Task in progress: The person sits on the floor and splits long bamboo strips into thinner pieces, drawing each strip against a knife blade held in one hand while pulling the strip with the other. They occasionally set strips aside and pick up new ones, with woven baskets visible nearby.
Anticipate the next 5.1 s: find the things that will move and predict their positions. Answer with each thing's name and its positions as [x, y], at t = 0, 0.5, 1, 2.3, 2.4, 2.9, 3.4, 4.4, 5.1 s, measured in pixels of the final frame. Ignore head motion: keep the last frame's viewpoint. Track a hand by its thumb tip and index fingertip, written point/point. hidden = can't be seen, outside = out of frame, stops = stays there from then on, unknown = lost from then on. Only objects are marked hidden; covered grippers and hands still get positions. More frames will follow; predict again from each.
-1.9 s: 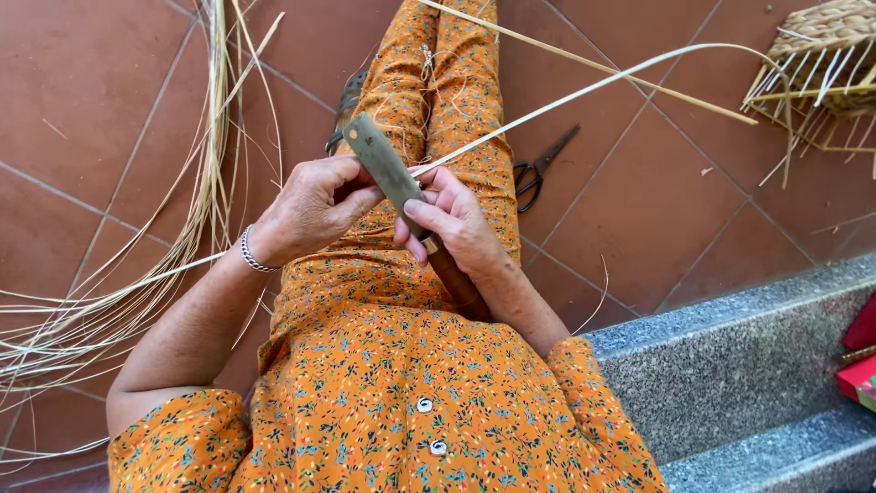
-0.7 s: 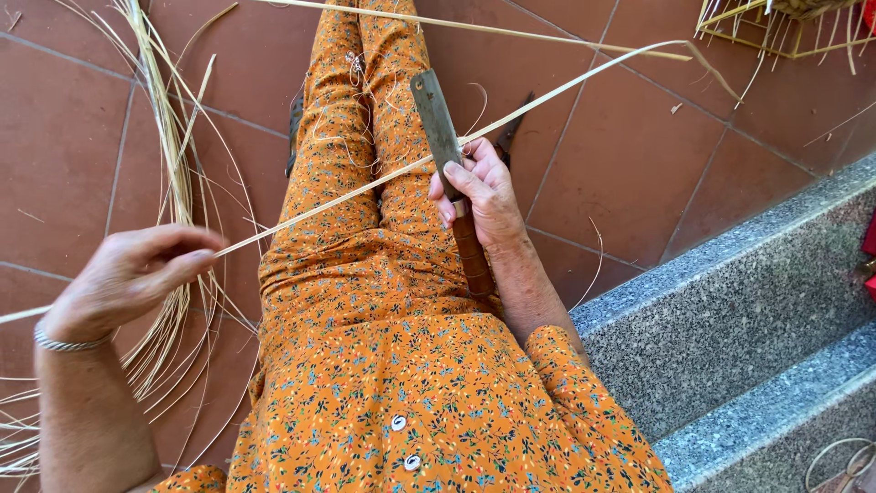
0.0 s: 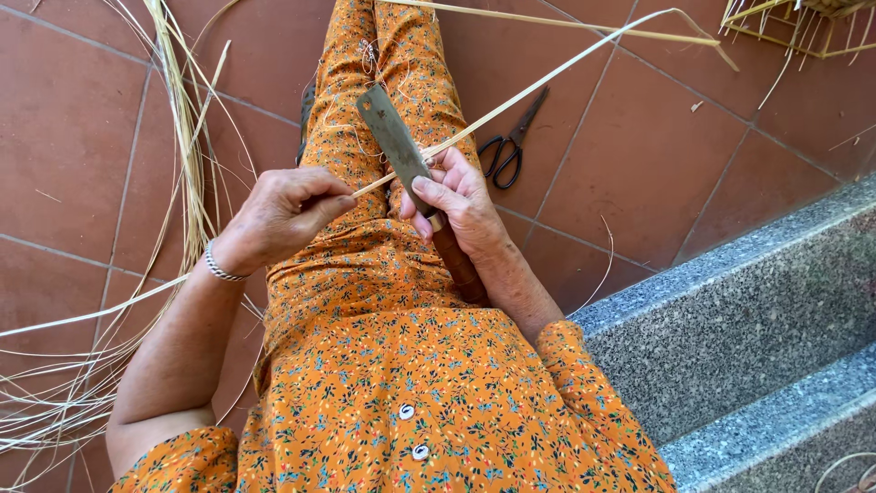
wooden-handled knife: [420, 192] [470, 170] [497, 170] [446, 173] [452, 172] [474, 169] [533, 151] [467, 174] [435, 186]
long thin bamboo strip: [367, 189] [339, 206] [313, 210] [394, 164] [382, 172] [340, 187] [295, 189] [332, 163] [394, 152]
left hand: [350, 203]/[350, 196] [271, 241]/[276, 236] [196, 252]/[207, 248] [378, 177]/[379, 170] [365, 184]/[365, 178] [280, 210]/[286, 203] [228, 209]/[238, 202] [289, 121]/[294, 130] [392, 157]/[386, 152]
right hand: [421, 178]/[419, 167] [472, 157]/[476, 146] [499, 155]/[504, 143] [445, 159]/[445, 148] [454, 157]/[455, 148] [477, 159]/[480, 141] [535, 139]/[537, 127] [469, 163]/[461, 138] [439, 174]/[436, 152]

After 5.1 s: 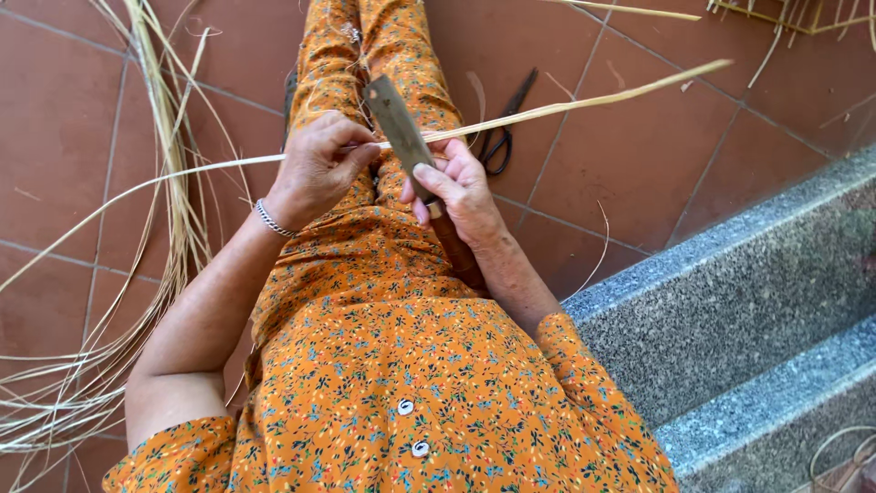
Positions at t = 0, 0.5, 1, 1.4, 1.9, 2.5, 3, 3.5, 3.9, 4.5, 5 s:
wooden-handled knife: [420, 178] [484, 153] [507, 148] [554, 147] [575, 155] [519, 156] [532, 171] [524, 171] [523, 168] [549, 169] [536, 193]
long thin bamboo strip: [376, 145] [346, 160] [345, 153] [324, 149] [311, 118] [312, 164] [423, 169] [440, 163] [407, 172] [422, 128] [427, 113]
left hand: [375, 150]/[369, 145] [311, 168]/[308, 164] [300, 162]/[296, 158] [267, 164]/[270, 151] [130, 152]/[118, 131] [297, 169]/[285, 130] [425, 160]/[417, 161] [436, 145]/[437, 149] [424, 110]/[441, 117] [461, 108]/[465, 108] [458, 95]/[460, 90]
right hand: [423, 165]/[419, 143] [492, 142]/[496, 128] [514, 135]/[518, 123] [571, 128]/[571, 126] [593, 140]/[592, 99] [531, 152]/[525, 102] [547, 172]/[538, 112] [534, 176]/[525, 118] [533, 163]/[524, 109] [548, 130]/[553, 119] [550, 166]/[569, 157]

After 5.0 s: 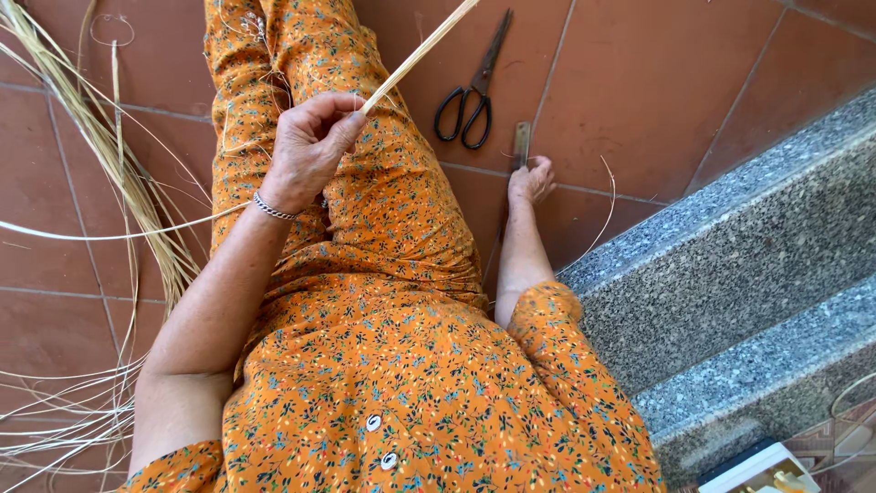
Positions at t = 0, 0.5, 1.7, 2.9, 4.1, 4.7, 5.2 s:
wooden-handled knife: [520, 162] [520, 169] [520, 169] [520, 169] [495, 160] [516, 163] [457, 170]
long thin bamboo strip: [349, 123] [360, 115] [386, 151] [300, 182] [73, 182] [159, 210] [204, 223]
black scissors: [476, 86] [476, 86] [452, 174] [466, 148] [364, 160] stops
left hand: [381, 94]/[386, 85] [403, 82]/[407, 85] [455, 120]/[452, 115] [454, 128]/[454, 125] [225, 22]/outside [293, 93]/[295, 85] [345, 156]/[350, 160]
right hand: [530, 131]/[552, 120] [440, 93]/[477, 57] [445, 185]/[429, 145] [436, 135]/[479, 91] [470, 164]/[520, 128] [486, 131]/[511, 110] [490, 138]/[428, 107]

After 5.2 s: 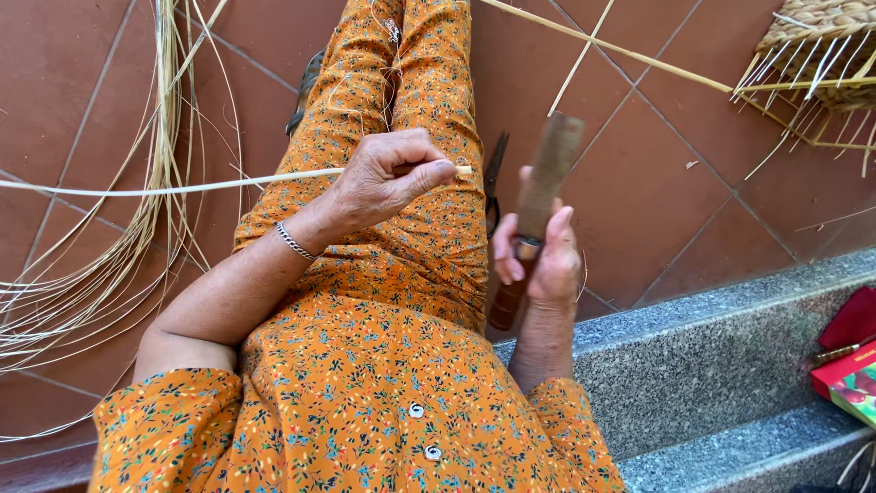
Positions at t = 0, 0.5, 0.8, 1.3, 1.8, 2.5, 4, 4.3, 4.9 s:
wooden-handled knife: [535, 219] [474, 230] [468, 233] [469, 232] [466, 234] [463, 233] [457, 229] [475, 229] [464, 228]
long thin bamboo strip: [301, 174] [294, 182] [295, 183] [295, 180] [295, 181] [296, 187] [291, 205] [289, 196] [297, 203]
left hand: [449, 172]/[449, 177] [438, 198]/[438, 192] [434, 200]/[430, 195] [433, 203]/[425, 199] [433, 205]/[426, 201] [436, 210]/[423, 203] [430, 209]/[425, 209] [415, 206]/[404, 214] [429, 208]/[422, 210]
right hand: [573, 205]/[527, 165] [501, 232]/[453, 188] [493, 238]/[446, 194] [490, 238]/[443, 201] [486, 238]/[442, 205] [484, 239]/[443, 206] [479, 220]/[434, 201] [497, 222]/[428, 202] [484, 224]/[431, 202]

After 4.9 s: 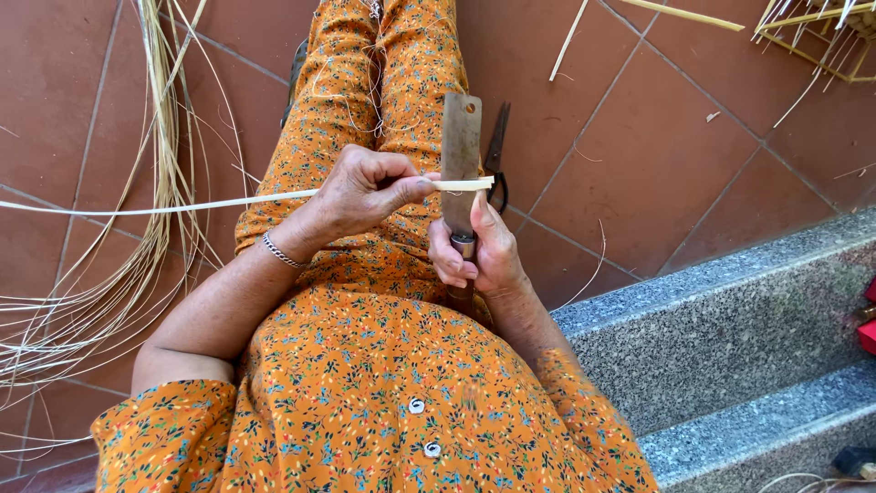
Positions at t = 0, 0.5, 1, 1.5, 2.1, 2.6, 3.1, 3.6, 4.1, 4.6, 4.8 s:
wooden-handled knife: [461, 203] [465, 200] [460, 195] [465, 220] [513, 169] [559, 162] [507, 176] [484, 176] [477, 185] [460, 190] [483, 184]
long thin bamboo strip: [294, 194] [288, 190] [298, 196] [308, 190] [403, 148] [319, 145] [374, 142] [432, 149] [443, 156] [445, 163] [420, 161]
left hand: [430, 187]/[424, 189] [421, 182]/[413, 194] [444, 171]/[435, 184] [494, 178]/[488, 162] [376, 137]/[375, 140] [204, 79]/[213, 105] [340, 66]/[345, 74] [444, 140]/[449, 118] [443, 157]/[440, 160] [447, 162]/[443, 168] [417, 161]/[415, 171]
right hand: [488, 197]/[431, 180] [492, 186]/[430, 171] [489, 182]/[442, 169] [488, 176]/[451, 207] [545, 148]/[494, 130] [598, 131]/[554, 107] [546, 153]/[488, 122] [514, 154]/[462, 132] [504, 165]/[449, 158] [486, 168]/[445, 162] [506, 166]/[459, 150]

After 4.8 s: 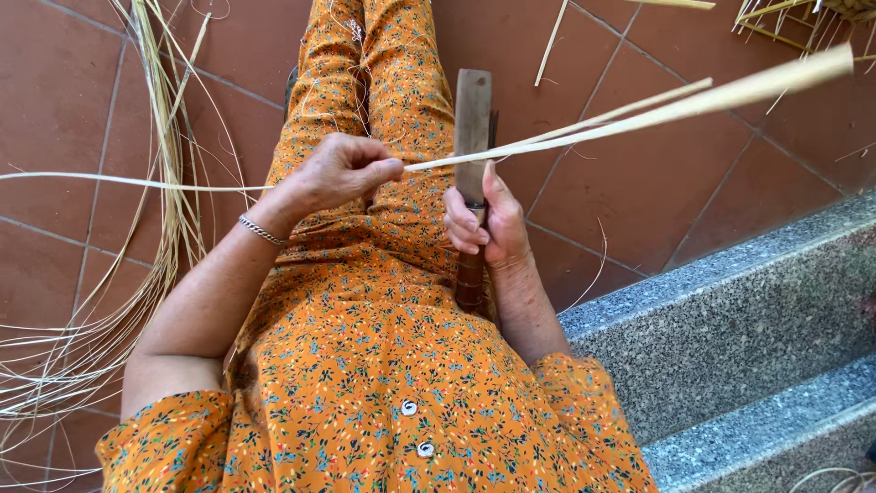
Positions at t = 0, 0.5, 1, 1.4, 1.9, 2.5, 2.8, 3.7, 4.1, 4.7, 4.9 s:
wooden-handled knife: [471, 186] [463, 192] [446, 196] [456, 195] [442, 196] [451, 195] [442, 193] [454, 192] [444, 197] [466, 196] [468, 195]
long thin bamboo strip: [408, 168] [408, 167] [429, 167] [414, 166] [429, 164] [419, 166] [428, 165] [404, 168] [413, 172] [400, 172] [400, 170]
left hand: [406, 169]/[405, 179] [399, 165]/[385, 175] [424, 164]/[411, 173] [407, 166]/[391, 176] [428, 163]/[403, 176] [415, 167]/[408, 173] [427, 160]/[419, 169] [402, 163]/[402, 181] [408, 174]/[407, 182] [381, 178]/[383, 186] [382, 179]/[384, 182]
right hand: [491, 167]/[445, 155] [487, 166]/[421, 164] [470, 170]/[434, 205] [479, 164]/[418, 157] [460, 163]/[411, 158] [474, 165]/[419, 162] [463, 165]/[417, 156] [476, 161]/[431, 151] [472, 170]/[420, 159] [493, 172]/[445, 154] [493, 170]/[434, 159]

